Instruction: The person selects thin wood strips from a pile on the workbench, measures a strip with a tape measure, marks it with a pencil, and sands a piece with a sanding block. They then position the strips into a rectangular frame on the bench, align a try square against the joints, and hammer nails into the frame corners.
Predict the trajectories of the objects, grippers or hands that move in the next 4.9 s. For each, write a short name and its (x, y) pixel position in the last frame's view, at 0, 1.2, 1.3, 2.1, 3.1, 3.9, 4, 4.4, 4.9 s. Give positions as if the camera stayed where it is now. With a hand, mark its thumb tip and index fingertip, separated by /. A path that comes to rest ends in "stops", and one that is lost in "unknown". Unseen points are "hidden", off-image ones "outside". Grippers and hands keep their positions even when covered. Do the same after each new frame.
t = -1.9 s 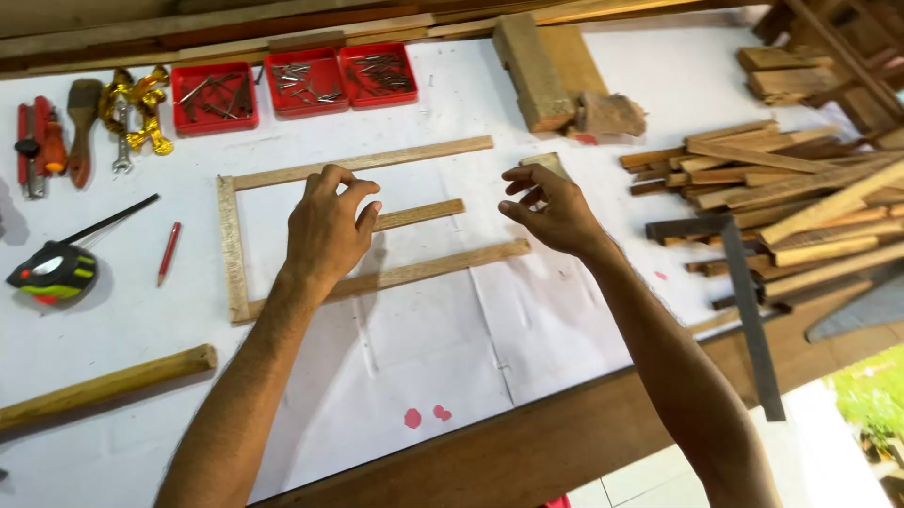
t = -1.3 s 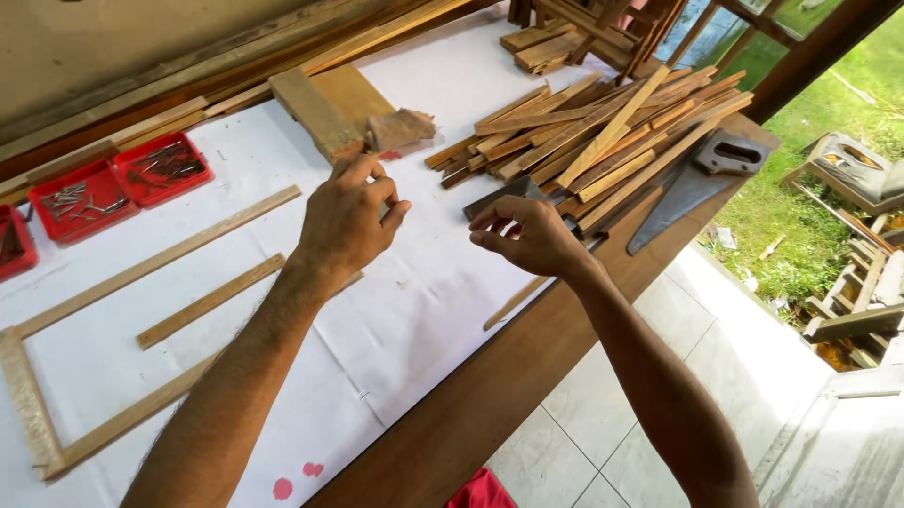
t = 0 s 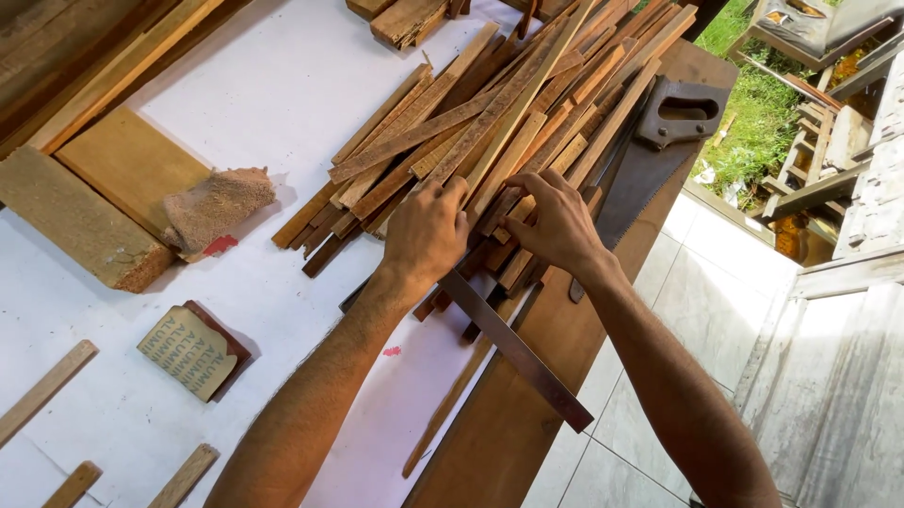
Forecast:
short pale wood strip: hidden (410, 176) (346, 205) outside outside outside outside outside (247, 380)
left hand: (466, 214)/(462, 187) (294, 248)/(303, 250) (192, 303)/(213, 308) unknown
right hand: (508, 222)/(508, 183) (475, 250)/(499, 219) (421, 277)/(440, 248) outside outside outside outside outside (259, 439)/(280, 417)

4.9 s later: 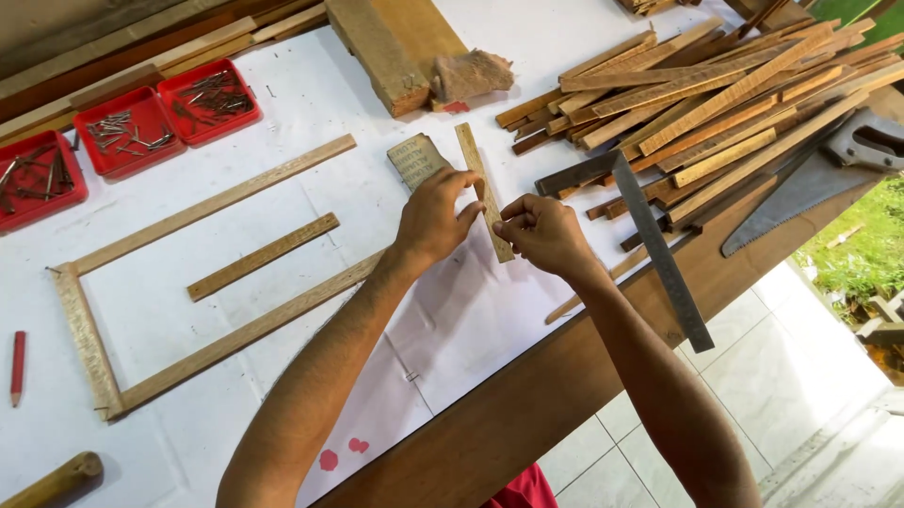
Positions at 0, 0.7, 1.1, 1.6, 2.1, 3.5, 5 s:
black and green tape measure: outside outside outside outside outside (32, 317) (254, 232)
left hand: (483, 205)/(477, 179) (414, 223)/(406, 197) (212, 287)/(194, 264) outside outside outside (143, 255)/(133, 247)
right hand: (496, 227)/(506, 223) (443, 220)/(451, 197) (284, 274)/(289, 245) (32, 417)/(29, 381) outside outside (200, 267)/(186, 235)

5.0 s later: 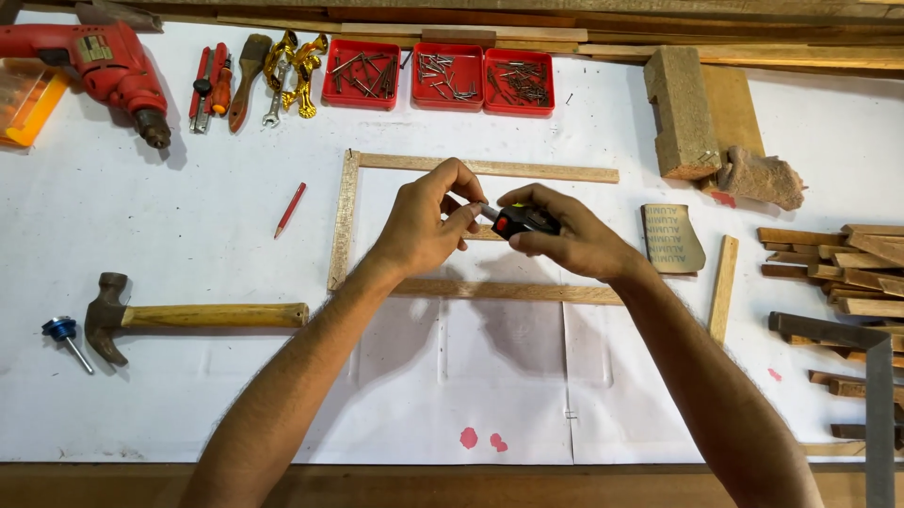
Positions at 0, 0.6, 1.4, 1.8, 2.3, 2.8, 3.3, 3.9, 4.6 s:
black and green tape measure: (527, 224) (519, 229) (578, 239) (586, 239) (581, 244) (584, 245) (584, 249) (631, 292) (747, 335)
short brown wood strip: (484, 233) (484, 233) (484, 233) (484, 233) (490, 226) (493, 246) stops
left hand: (479, 210)/(476, 201) (494, 230)/(494, 224) (428, 237)/(414, 242) (427, 235)/(411, 240) (426, 235)/(416, 222) (425, 234)/(413, 232) (425, 235)/(413, 233) (432, 222)/(418, 209) (726, 332)/(735, 304)
right hand: (513, 244)/(502, 207) (489, 248)/(502, 204) (561, 249)/(560, 240) (572, 246)/(566, 241) (568, 248)/(564, 242) (573, 251)/(570, 241) (571, 253)/(571, 245) (616, 297)/(632, 258) (712, 368)/(771, 308)

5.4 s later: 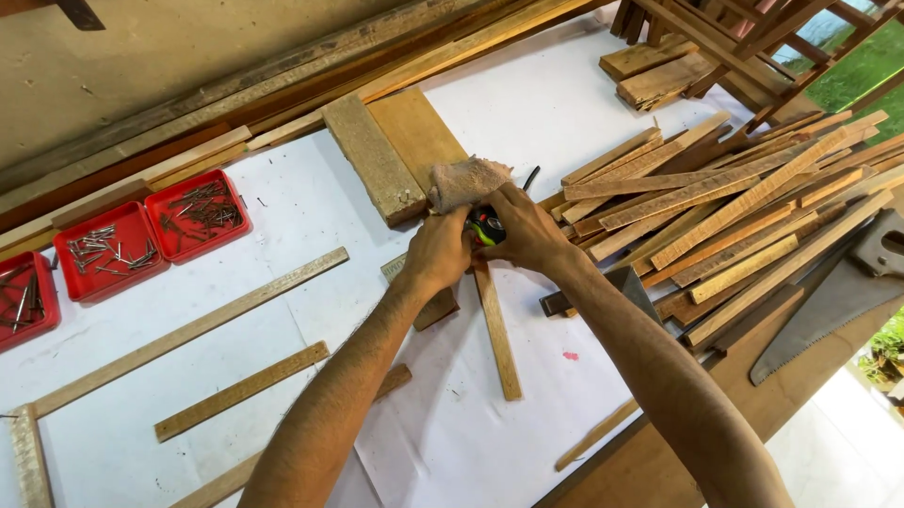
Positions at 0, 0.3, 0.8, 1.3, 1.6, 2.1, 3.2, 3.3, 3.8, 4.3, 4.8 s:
black and green tape measure: (486, 226) (492, 223) (499, 224) stops
claw hammer with wooden handle: outside outside outside outside outside outside outside outside outside (288, 418) (420, 264)
stubby blue screwdriver: outside outside outside outside outside outside outside outside outside (147, 411) (309, 251)
left hand: (474, 236)/(471, 217) (470, 241)/(466, 213) (307, 343)/(284, 292) outside outside outside outside outside outside (166, 447)/(119, 449) (330, 273)/(298, 264)
right hand: (478, 262)/(483, 205) (474, 256)/(487, 199) (369, 360)/(372, 274) outside outside outside outside outside outside (266, 473)/(289, 418) (417, 296)/(428, 254)

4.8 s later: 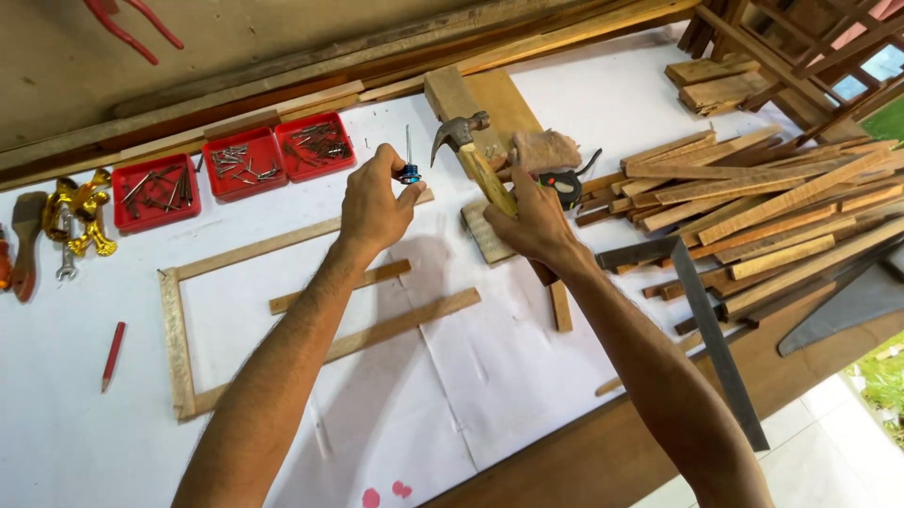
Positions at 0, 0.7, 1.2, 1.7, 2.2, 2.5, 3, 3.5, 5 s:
claw hammer with wooden handle: (494, 189) (494, 146) (495, 158) stops
stubby blue screwdriver: (408, 165) (463, 131) stops
red pencil: (113, 356) (113, 356) (113, 356) (113, 356) (100, 358) (92, 359) (150, 301) (295, 258) (297, 350)
left hand: (424, 184)/(402, 172) (468, 151)/(453, 136) (440, 168)/(426, 150) (318, 239)/(297, 224) (134, 356)/(103, 352) (100, 377)/(72, 386) (131, 326)/(122, 328) (271, 284)/(260, 285) (268, 384)/(259, 375)
right hand: (492, 211)/(501, 182) (495, 156)/(503, 138) (483, 156)/(490, 127) (369, 221)/(371, 195) (248, 312)/(244, 297) (209, 336)/(206, 322) (202, 303)/(206, 288) (282, 261)/(271, 259) (274, 353)/(292, 353)

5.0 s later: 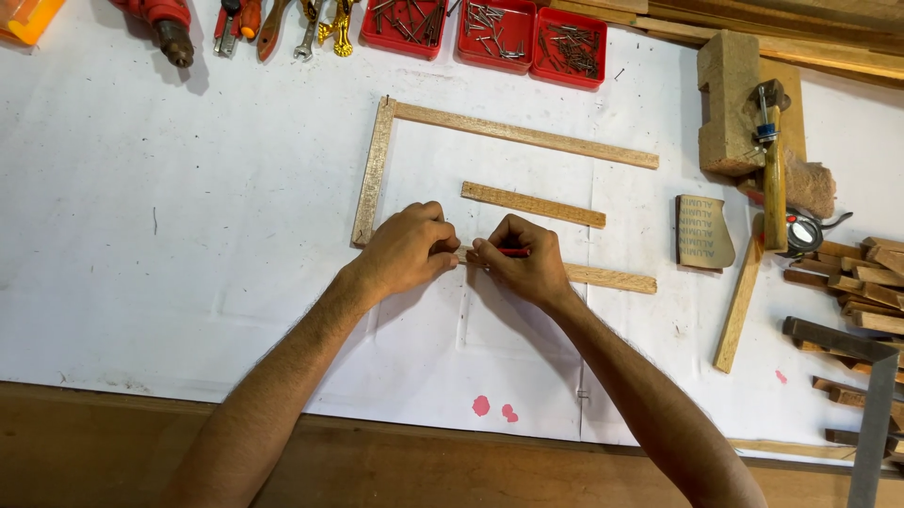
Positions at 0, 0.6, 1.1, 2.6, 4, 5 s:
short brown wood strip: (534, 205) (534, 205) (534, 205) (530, 220) (475, 241) (475, 241)
red pencil: (501, 253) (588, 245) (677, 197) (665, 152) stops
U-shaped wooden frame: (373, 172) (373, 172) (373, 172) (373, 176) (173, 185) (169, 185)
left hand: (458, 267)/(450, 253) (546, 249)/(541, 235) (653, 187)/(664, 159) (402, 196)/(380, 157) (199, 212)/(177, 179) (287, 182)/(268, 145)
right hand: (479, 243)/(492, 251) (565, 239)/(564, 238) (675, 198)/(683, 186) (534, 203)/(538, 181) (399, 158)/(394, 149) (476, 154)/(470, 141)

